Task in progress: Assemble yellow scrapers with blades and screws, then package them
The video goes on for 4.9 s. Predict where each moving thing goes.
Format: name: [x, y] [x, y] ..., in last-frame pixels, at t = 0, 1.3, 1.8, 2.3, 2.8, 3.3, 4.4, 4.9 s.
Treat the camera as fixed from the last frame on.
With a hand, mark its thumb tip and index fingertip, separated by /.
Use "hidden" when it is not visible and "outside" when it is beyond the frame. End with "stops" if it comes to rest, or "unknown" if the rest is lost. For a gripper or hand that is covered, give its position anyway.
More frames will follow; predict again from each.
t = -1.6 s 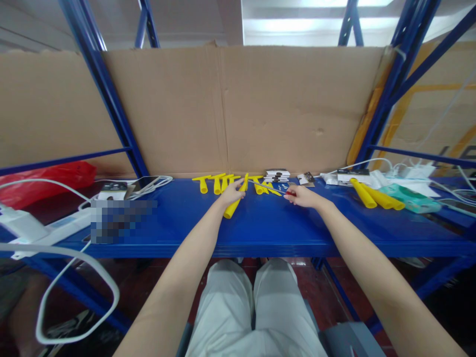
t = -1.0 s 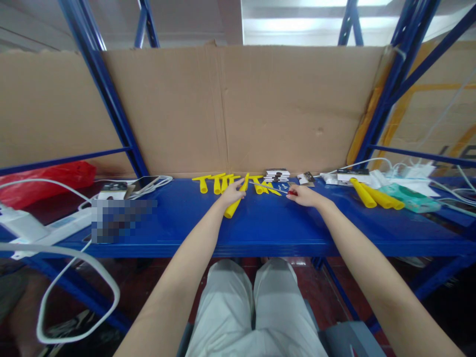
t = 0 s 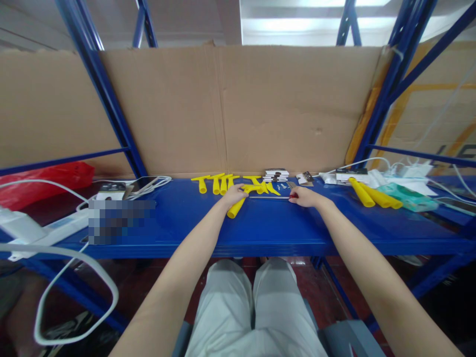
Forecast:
black and white packaging card: [276, 171] [276, 171] [276, 171] [276, 171] [276, 171] [275, 171] [281, 158] [287, 159]
left hand: [248, 196]/[245, 184] [244, 194]/[239, 183] [239, 188]/[240, 181] unknown
right hand: [290, 200]/[290, 200] [296, 197]/[297, 198] [294, 194]/[294, 193] [291, 189]/[288, 190] [290, 180]/[286, 173] [280, 175]/[286, 171] [285, 161]/[292, 163] [294, 166]/[301, 165]

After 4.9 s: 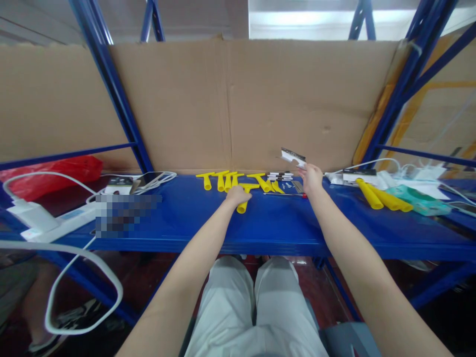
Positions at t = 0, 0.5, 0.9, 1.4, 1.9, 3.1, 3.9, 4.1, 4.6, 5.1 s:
yellow T-shaped scraper: [244, 196] [246, 187] [246, 188] [246, 190] [234, 177] [263, 190] [264, 191] [265, 192] [269, 194] [270, 193]
black and white packaging card: [294, 158] [286, 160] [270, 169] [266, 170] [265, 172] [256, 177] [256, 177] [256, 176] [259, 174] [262, 173]
left hand: [249, 195]/[245, 196] [249, 186]/[250, 186] unknown
right hand: [301, 165]/[308, 164] [294, 168]/[299, 165] [282, 176]/[284, 170] [277, 177]/[279, 170] [277, 178]/[279, 173] [268, 182]/[273, 178] [268, 183]/[273, 179] [269, 181]/[274, 178] [270, 179]/[276, 177] [272, 176]/[279, 176]

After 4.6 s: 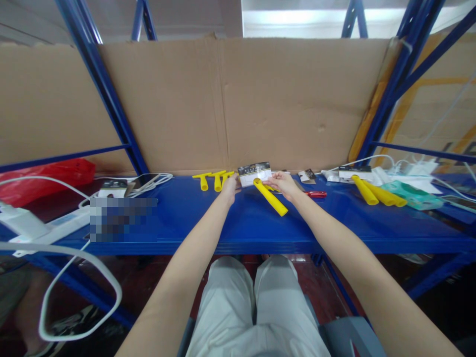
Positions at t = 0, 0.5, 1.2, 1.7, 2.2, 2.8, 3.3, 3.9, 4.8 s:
yellow T-shaped scraper: [266, 193] [266, 192] [265, 193] [263, 193] [262, 194] [264, 196] [265, 197] [262, 194] [283, 186]
black and white packaging card: [255, 174] [258, 172] [256, 171] [254, 171] [258, 171] [263, 175] [263, 172] [254, 174] [264, 161]
left hand: [237, 174]/[243, 176] [247, 179]/[246, 178] [265, 190]/[257, 187] [267, 192]/[256, 180] [267, 196]/[260, 175] [269, 198]/[261, 173] [264, 187]/[262, 171] [257, 180]/[254, 171] [259, 174]/[244, 160]
right hand: [266, 178]/[272, 176] [269, 175]/[275, 175] [265, 175]/[272, 175] [264, 176]/[272, 175] [269, 176]/[274, 174] [268, 177]/[272, 172] [271, 176]/[274, 169] [266, 177]/[268, 175] [271, 181]/[262, 174]

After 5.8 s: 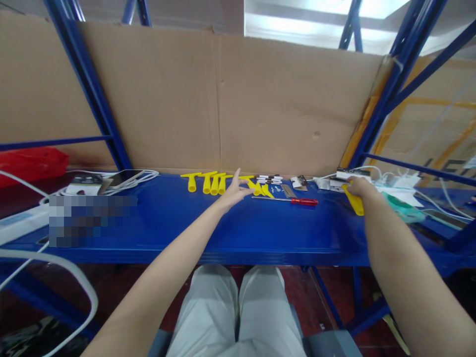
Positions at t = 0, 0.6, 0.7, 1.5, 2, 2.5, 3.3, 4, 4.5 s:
yellow T-shaped scraper handle: [253, 185] [253, 185] [253, 185] [253, 185] [250, 184] [246, 186] [242, 185] [236, 190] [234, 196]
left hand: [254, 189]/[239, 167] [256, 194]/[245, 170] [254, 194]/[249, 173] [248, 198]/[254, 193] [260, 200]/[264, 192] [244, 201]/[251, 195] [237, 191]/[244, 190] [240, 194]/[239, 181] [238, 200]/[235, 192]
right hand: [345, 187]/[344, 184] [351, 186]/[349, 184] [351, 187]/[350, 183] [307, 181]/[303, 178] [302, 184]/[297, 182] stops

